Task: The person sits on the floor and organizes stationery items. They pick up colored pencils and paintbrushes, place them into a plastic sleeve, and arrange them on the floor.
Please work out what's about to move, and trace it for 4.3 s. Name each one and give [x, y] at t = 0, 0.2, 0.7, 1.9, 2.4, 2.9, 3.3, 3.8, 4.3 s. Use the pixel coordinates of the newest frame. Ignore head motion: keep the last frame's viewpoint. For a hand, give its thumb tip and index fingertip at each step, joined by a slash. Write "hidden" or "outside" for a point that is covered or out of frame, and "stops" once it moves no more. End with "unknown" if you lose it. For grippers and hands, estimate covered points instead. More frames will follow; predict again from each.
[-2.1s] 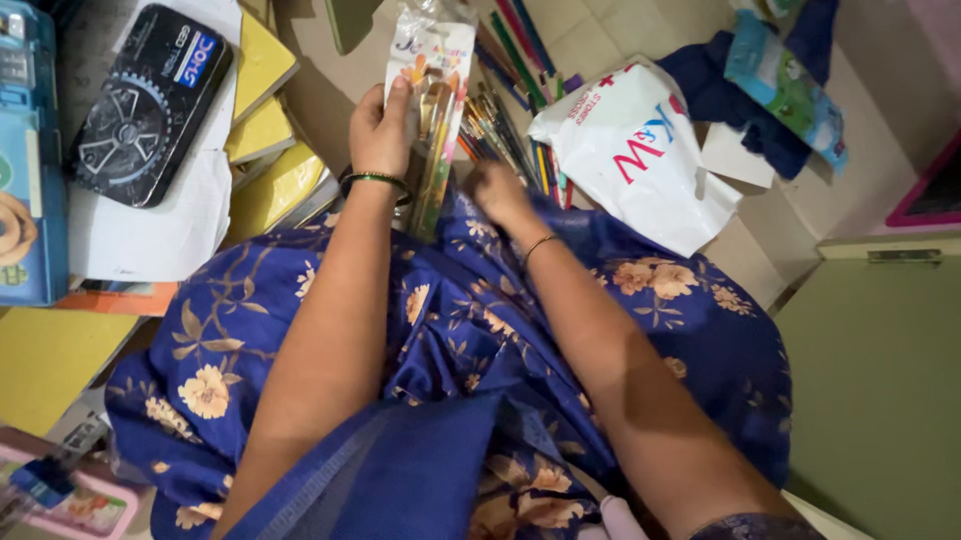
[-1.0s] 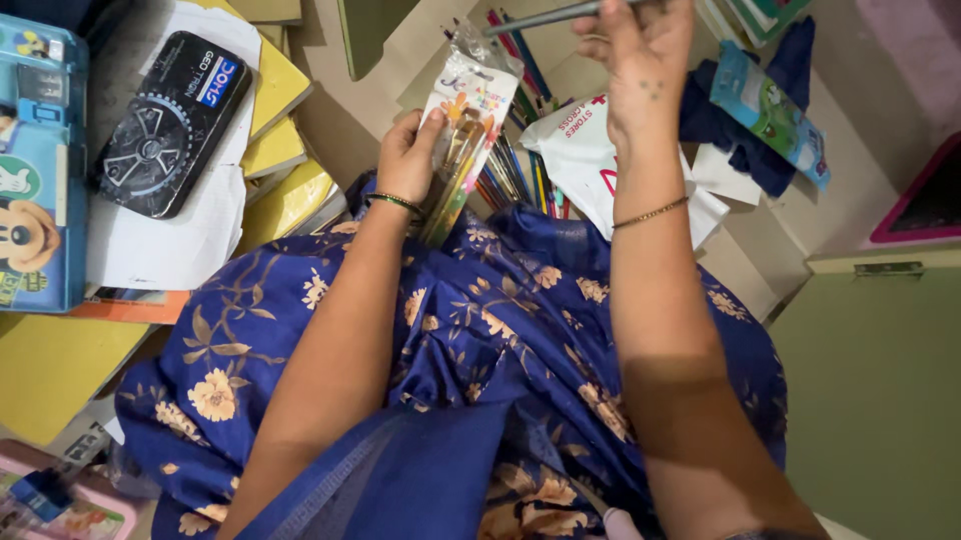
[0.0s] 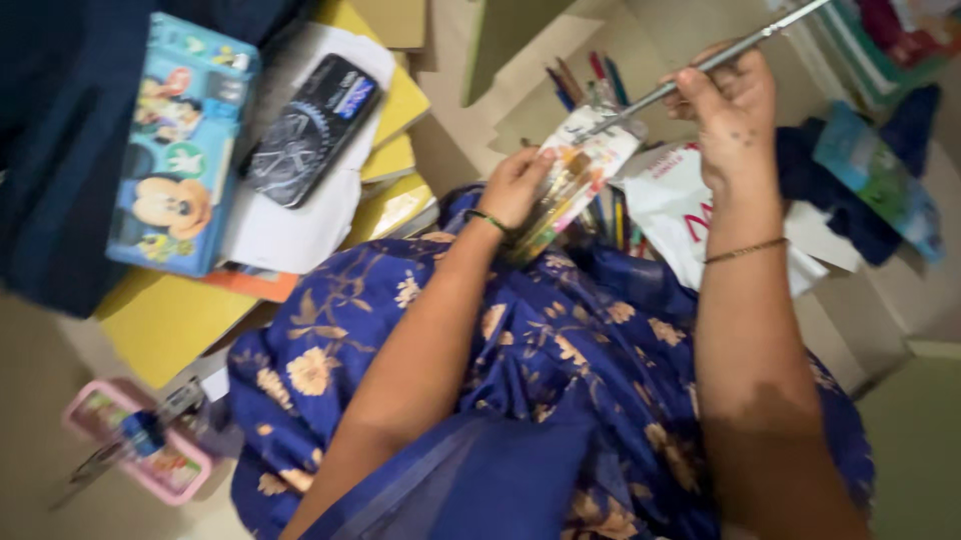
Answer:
clear plastic brush sleeve: [572, 175] [565, 176] [566, 174] [543, 167] [543, 165] [555, 171] [561, 176] stops
long grey paintbrush: [713, 62] [674, 77] [593, 140] hidden hidden hidden hidden hidden hidden
dark blue paintbrush: hidden hidden hidden hidden hidden [727, 69] [688, 76] [628, 94] [600, 122]
left hand: [549, 157]/[554, 166] [544, 157]/[549, 169] [547, 155]/[551, 169] [522, 141]/[522, 162] [523, 142]/[525, 162] [531, 148]/[539, 161] [538, 151]/[545, 166] [538, 149]/[545, 167] [543, 156]/[548, 166]
right hand: [684, 71]/[704, 57] [644, 99]/[659, 80] [676, 80]/[729, 13] [603, 219]/[605, 207] [596, 226]/[602, 218] [708, 79]/[730, 65] [664, 88]/[686, 67] [606, 117]/[616, 91] [648, 78]/[678, 53]

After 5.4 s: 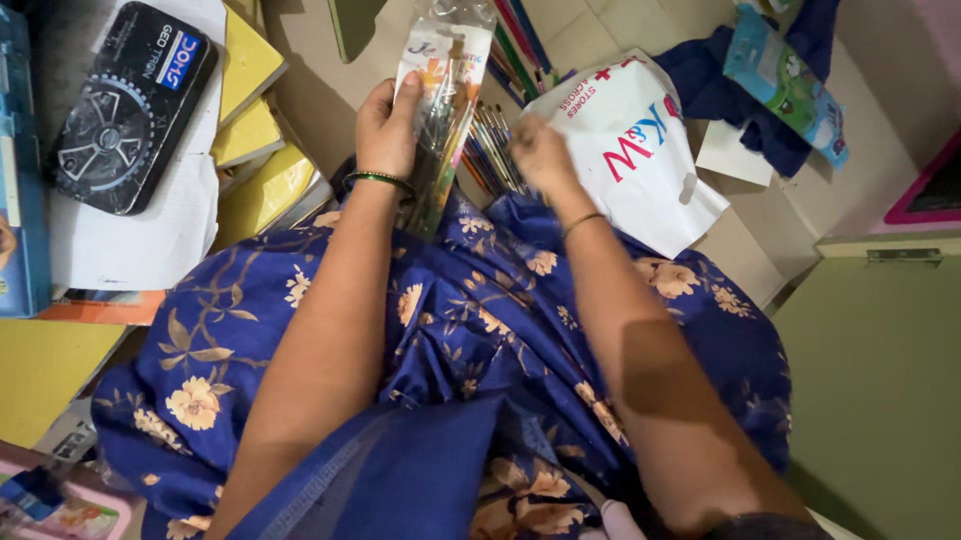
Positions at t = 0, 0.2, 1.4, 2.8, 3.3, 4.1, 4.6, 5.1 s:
clear plastic brush sleeve: [440, 108] [440, 108] [466, 115] [454, 106] [438, 100] stops
white K&W plastic bag: [631, 150] [631, 150] [631, 150] [631, 150] [631, 150] [651, 133] stops
left hand: [411, 78]/[423, 102] [413, 77]/[423, 103] [440, 89]/[453, 97] [431, 80]/[437, 100] [412, 68]/[425, 89] [416, 72]/[426, 91] stops
right hand: [514, 143]/[515, 129] [506, 171]/[511, 156] [553, 4]/outside [515, 53]/[507, 21] [506, 237]/[507, 238] [544, 149]/[541, 139] [513, 163]/[515, 147] [513, 132]/[517, 123]

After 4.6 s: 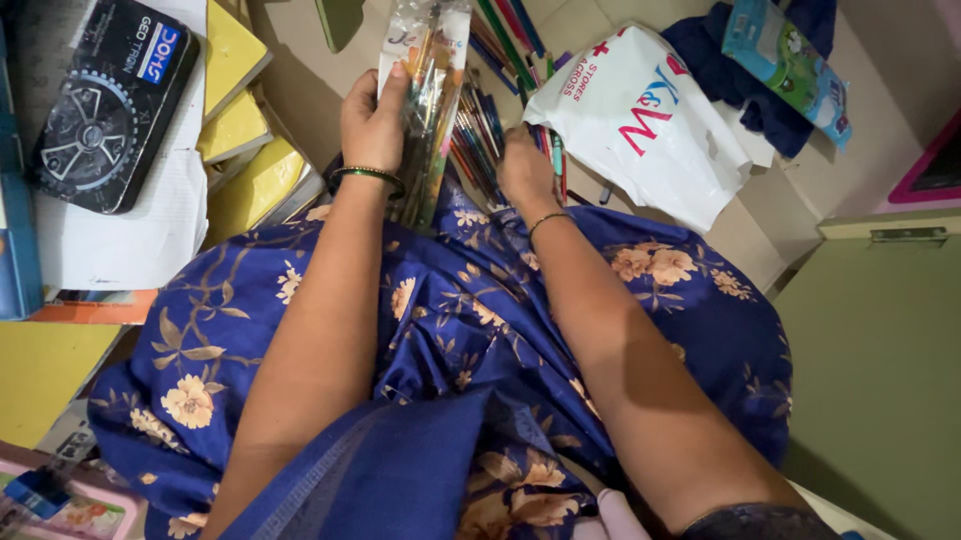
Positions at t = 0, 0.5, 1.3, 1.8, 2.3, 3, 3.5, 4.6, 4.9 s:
clear plastic brush sleeve: [422, 98] [425, 94] [437, 97] [439, 106] [443, 95] [441, 97] [438, 99] [422, 99] [422, 100]
slim black paintbrush: hidden [512, 75] outside outside [446, 9] [431, 53] hidden hidden hidden
left hand: [397, 68]/[408, 91] [398, 68]/[407, 92] [407, 65]/[420, 90] [407, 67]/[418, 88] [413, 71]/[428, 82] [413, 70]/[427, 84] [413, 74]/[426, 85] [397, 65]/[410, 77] [397, 66]/[410, 78]
right hand: [506, 157]/[508, 141] [506, 125]/[509, 116] outside [457, 21]/[455, 10] outside [464, 3]/outside [455, 18]/outside [500, 156]/[500, 146] [498, 164]/[500, 147]

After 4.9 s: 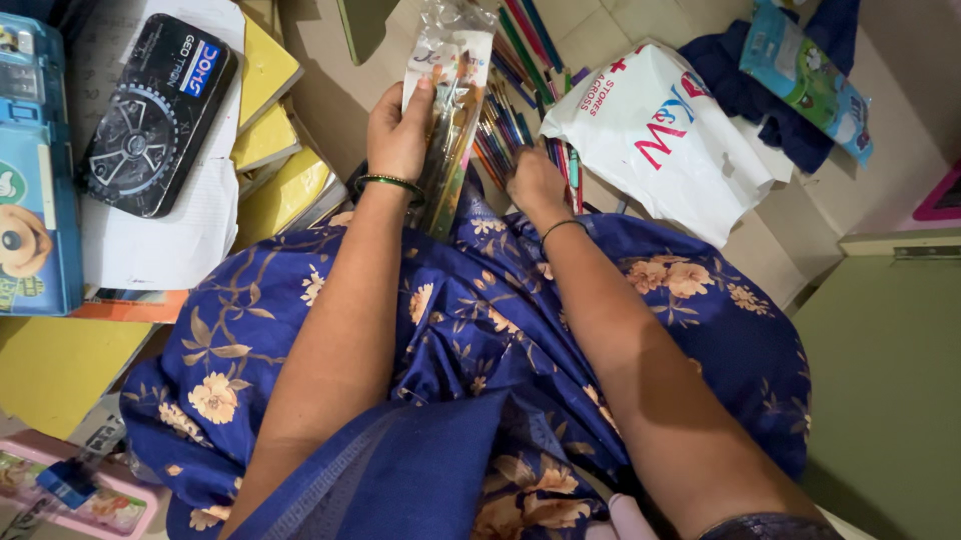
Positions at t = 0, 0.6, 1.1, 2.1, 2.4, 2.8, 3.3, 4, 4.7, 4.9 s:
clear plastic brush sleeve: [447, 112] [446, 111] [456, 108] [467, 122] [475, 122] [475, 124] [472, 119] [459, 131] [446, 109] [442, 107]
light wooden paintbrush: hidden hidden [583, 67] [519, 9] [522, 18] [513, 24] [498, 19] [462, 99] hidden hidden
left hand: [425, 80]/[436, 92] [422, 81]/[434, 92] [426, 80]/[439, 100] [436, 79]/[445, 111] [441, 84]/[452, 113] [444, 86]/[458, 110] [443, 85]/[456, 107] [439, 84]/[454, 97] [417, 77]/[431, 90] [416, 74]/[429, 88]
right hand: [516, 175]/[518, 159] [512, 185]/[514, 169] [570, 72]/[580, 55] [524, 2]/outside [527, 7]/outside [514, 19]/[521, 2] outside [479, 51]/[479, 45] [527, 165]/[524, 158] [486, 165]/[487, 157]

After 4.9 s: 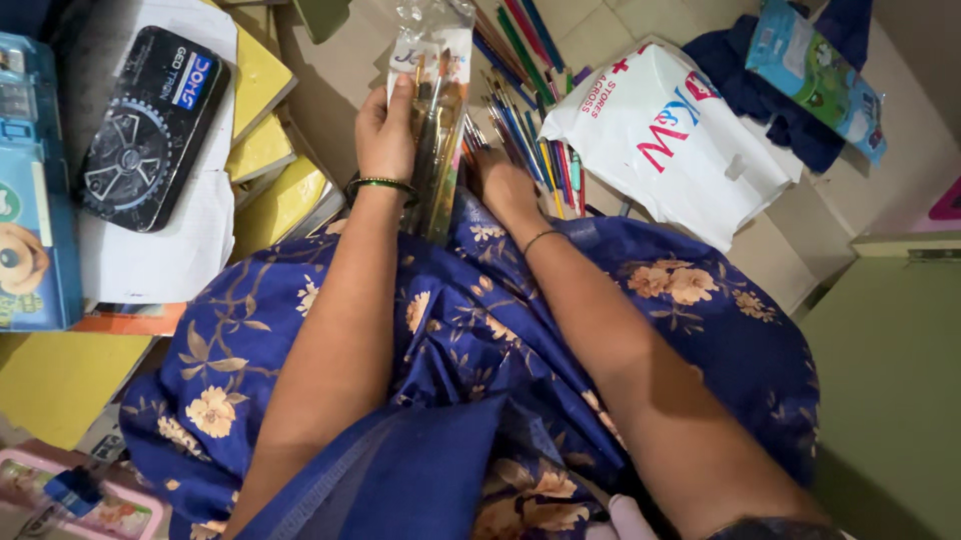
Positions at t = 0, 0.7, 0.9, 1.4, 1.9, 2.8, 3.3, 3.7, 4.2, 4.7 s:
clear plastic brush sleeve: [431, 112] [429, 116] [428, 115] [430, 117] [435, 118] [449, 138] [465, 120] [466, 118] [443, 124] [428, 115]
orange pencil: hidden [521, 120] [541, 133] hidden hidden hidden hidden hidden hidden hidden
grey paintbrush: hidden hidden hidden hidden [571, 66] [492, 2] [493, 21] [493, 21] [440, 100] hidden
left hand: [402, 81]/[417, 93] [399, 85]/[415, 97] [398, 85]/[415, 101] [400, 87]/[415, 99] [399, 84]/[417, 102] [422, 89]/[433, 114] [434, 97]/[446, 114] [439, 96]/[448, 115] [418, 88]/[432, 103] [398, 84]/[413, 98]
right hand: [479, 168]/[479, 160] [518, 149]/[529, 148] [540, 151]/[549, 150] [499, 167]/[495, 155] [539, 99]/[547, 97] [464, 53]/[462, 42] outside outside [445, 25]/[452, 15] [510, 118]/[507, 107]

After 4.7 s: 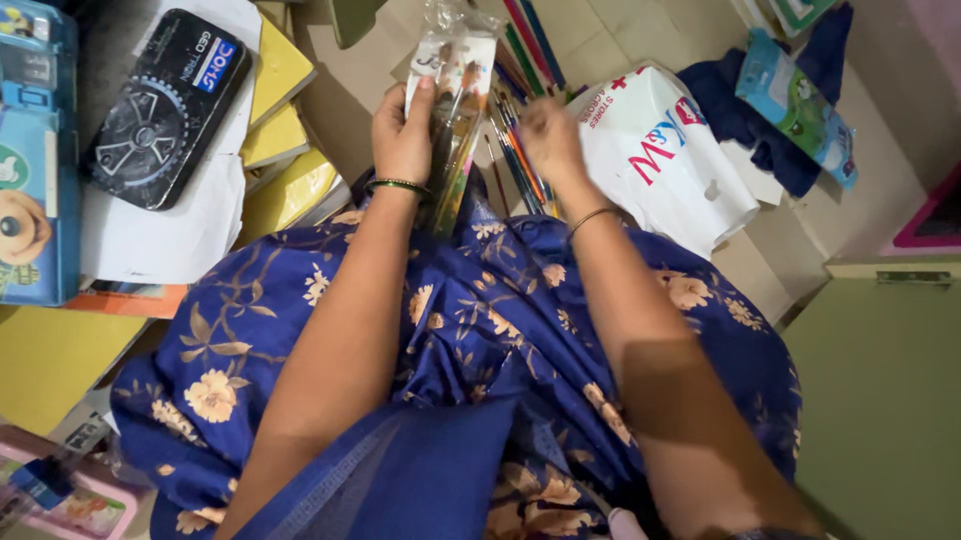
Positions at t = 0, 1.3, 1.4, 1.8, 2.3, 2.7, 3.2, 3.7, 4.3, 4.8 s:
clear plastic brush sleeve: [452, 114] [468, 120] [469, 119] [468, 115] [471, 119] [467, 115] stops
dark-handled paintbrush: hidden outside outside [518, 4] [496, 10] hidden hidden hidden hidden hidden
cream white paintbrush: hidden hidden hidden hidden hidden hidden hidden hidden [531, 138] [633, 32]
right hand: [526, 123]/[524, 112] outside outside outside outside [517, 12]/outside [529, 139]/[526, 127] [524, 151]/[525, 149] [525, 164]/[533, 160] [606, 36]/[618, 23]

